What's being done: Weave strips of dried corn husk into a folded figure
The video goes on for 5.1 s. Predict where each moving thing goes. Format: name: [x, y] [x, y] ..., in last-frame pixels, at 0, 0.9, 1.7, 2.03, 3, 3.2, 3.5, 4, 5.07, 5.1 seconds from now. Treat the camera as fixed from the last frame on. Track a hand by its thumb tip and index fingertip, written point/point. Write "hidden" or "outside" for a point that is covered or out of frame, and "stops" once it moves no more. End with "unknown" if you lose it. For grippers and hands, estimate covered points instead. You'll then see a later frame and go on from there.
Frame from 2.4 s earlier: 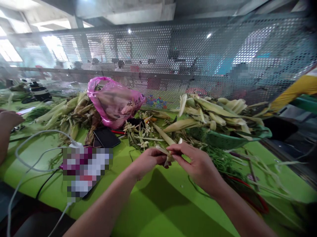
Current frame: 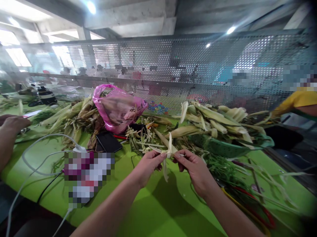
woven corn husk figure: [169, 153] [175, 164] [179, 176] [176, 164] [171, 159] [171, 158] [173, 160] [166, 152] [169, 159] [169, 160]
left hand: [167, 153]/[168, 158] [176, 163]/[178, 167] [184, 183]/[185, 188] [180, 168]/[180, 172] [173, 164]/[171, 157] [173, 163]/[170, 160] [172, 164]/[169, 163] [168, 153]/[164, 153] [169, 157]/[170, 162] [170, 159]/[172, 164]
right hand: [174, 153]/[174, 158] [178, 152]/[179, 152] [178, 154]/[178, 155] [176, 153]/[174, 156] [174, 157]/[178, 162] [176, 155]/[179, 160] [177, 154]/[181, 158] [173, 157]/[175, 157] [177, 154]/[177, 151] [177, 154]/[176, 152]

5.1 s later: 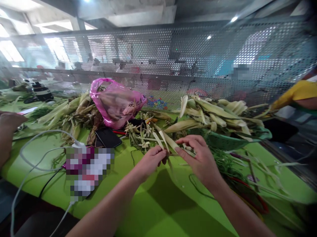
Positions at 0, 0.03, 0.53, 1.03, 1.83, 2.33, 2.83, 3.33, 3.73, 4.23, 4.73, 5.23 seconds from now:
woven corn husk figure: [168, 153] [169, 153] [173, 159] [168, 152] [168, 152] [172, 156] [169, 150] [167, 149] [165, 150] [170, 148] [167, 152] [163, 146]
left hand: [168, 150]/[169, 156] [169, 152]/[171, 157] [179, 163]/[171, 166] [166, 147]/[166, 154] [166, 150]/[167, 154] [175, 159]/[179, 159] [170, 149]/[170, 154] [168, 145]/[171, 150] [164, 144]/[165, 149] [157, 141]/[158, 141] [166, 152]/[165, 158] [164, 144]/[163, 147]
right hand: [176, 148]/[176, 145] [176, 148]/[175, 146] [173, 151]/[175, 153] [173, 151]/[175, 155] [175, 150]/[177, 153] [173, 151]/[173, 152] [181, 145]/[179, 139] [169, 149]/[166, 149] [168, 152]/[166, 152] [172, 149]/[173, 151] [168, 153]/[168, 154] [164, 154]/[166, 156]

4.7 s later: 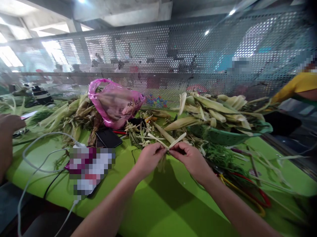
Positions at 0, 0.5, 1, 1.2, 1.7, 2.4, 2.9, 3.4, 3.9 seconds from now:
woven corn husk figure: [167, 149] [163, 144] [160, 141] [163, 143] [170, 148] [169, 147] [167, 149] stops
left hand: [166, 149]/[165, 156] [163, 141]/[163, 145] [161, 142]/[161, 145] [164, 142]/[165, 145] [170, 145]/[170, 146] [167, 143]/[168, 144] [168, 144]/[167, 146] [169, 146]/[168, 146] [170, 148]/[169, 148]
right hand: [168, 151]/[168, 152] [163, 152]/[166, 153] [164, 154]/[163, 154] [173, 146]/[175, 142] [172, 145]/[173, 148] [172, 145]/[172, 145] [168, 151]/[171, 153] [167, 153]/[168, 154] [169, 150]/[169, 152]

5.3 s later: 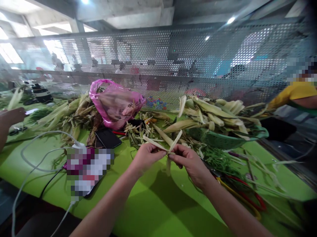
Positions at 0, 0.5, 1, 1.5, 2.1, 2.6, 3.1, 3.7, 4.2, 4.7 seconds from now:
woven corn husk figure: [168, 153] [167, 149] [168, 153] [169, 154] [158, 144] [160, 147] [164, 148] [167, 149] [163, 151] [163, 148]
left hand: [169, 153]/[171, 150] [168, 151]/[169, 151] [169, 155]/[170, 157] [172, 156]/[171, 157] [158, 143]/[157, 145] [163, 145]/[163, 147] [168, 148]/[168, 149] [172, 151]/[170, 152] [164, 153]/[166, 153] [165, 149]/[164, 155]
right hand: [168, 155]/[171, 156] [168, 151]/[168, 152] [169, 151]/[171, 150] [171, 148]/[172, 152] [170, 152]/[166, 147] [158, 165]/[150, 162] [172, 151]/[171, 152] [172, 148]/[174, 149] [167, 155]/[166, 153] [176, 145]/[175, 147]

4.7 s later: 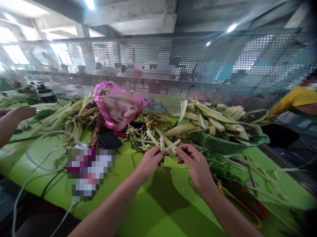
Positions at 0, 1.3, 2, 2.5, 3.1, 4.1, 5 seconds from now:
woven corn husk figure: [163, 151] [168, 159] [168, 160] [167, 159] [167, 161] [169, 153] [169, 156]
left hand: [166, 153]/[164, 158] [168, 166]/[167, 173] [168, 163]/[166, 167] [164, 163]/[164, 162] [161, 161]/[164, 156] [166, 155]/[164, 155] [170, 160]/[171, 165]
right hand: [177, 149]/[176, 151] [167, 158]/[171, 158] [174, 153]/[175, 153] [169, 158]/[171, 164] [170, 159]/[171, 163] [166, 161]/[168, 142] [170, 158]/[169, 154]

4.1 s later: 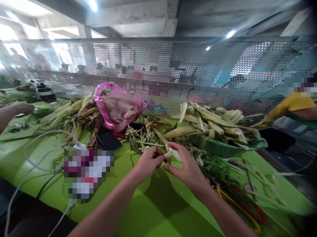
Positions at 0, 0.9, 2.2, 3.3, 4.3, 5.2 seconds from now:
woven corn husk figure: [168, 155] [168, 158] [176, 171] [166, 151] [172, 160] [166, 153]
left hand: [165, 157]/[163, 157] [169, 162]/[170, 167] [171, 172]/[175, 180] [165, 153]/[164, 157] [173, 165]/[175, 168] [169, 155]/[170, 155]
right hand: [165, 163]/[168, 144] [170, 161]/[168, 156] [176, 153]/[176, 154] [176, 154]/[176, 157] [174, 155]/[173, 145] [171, 155]/[172, 156]

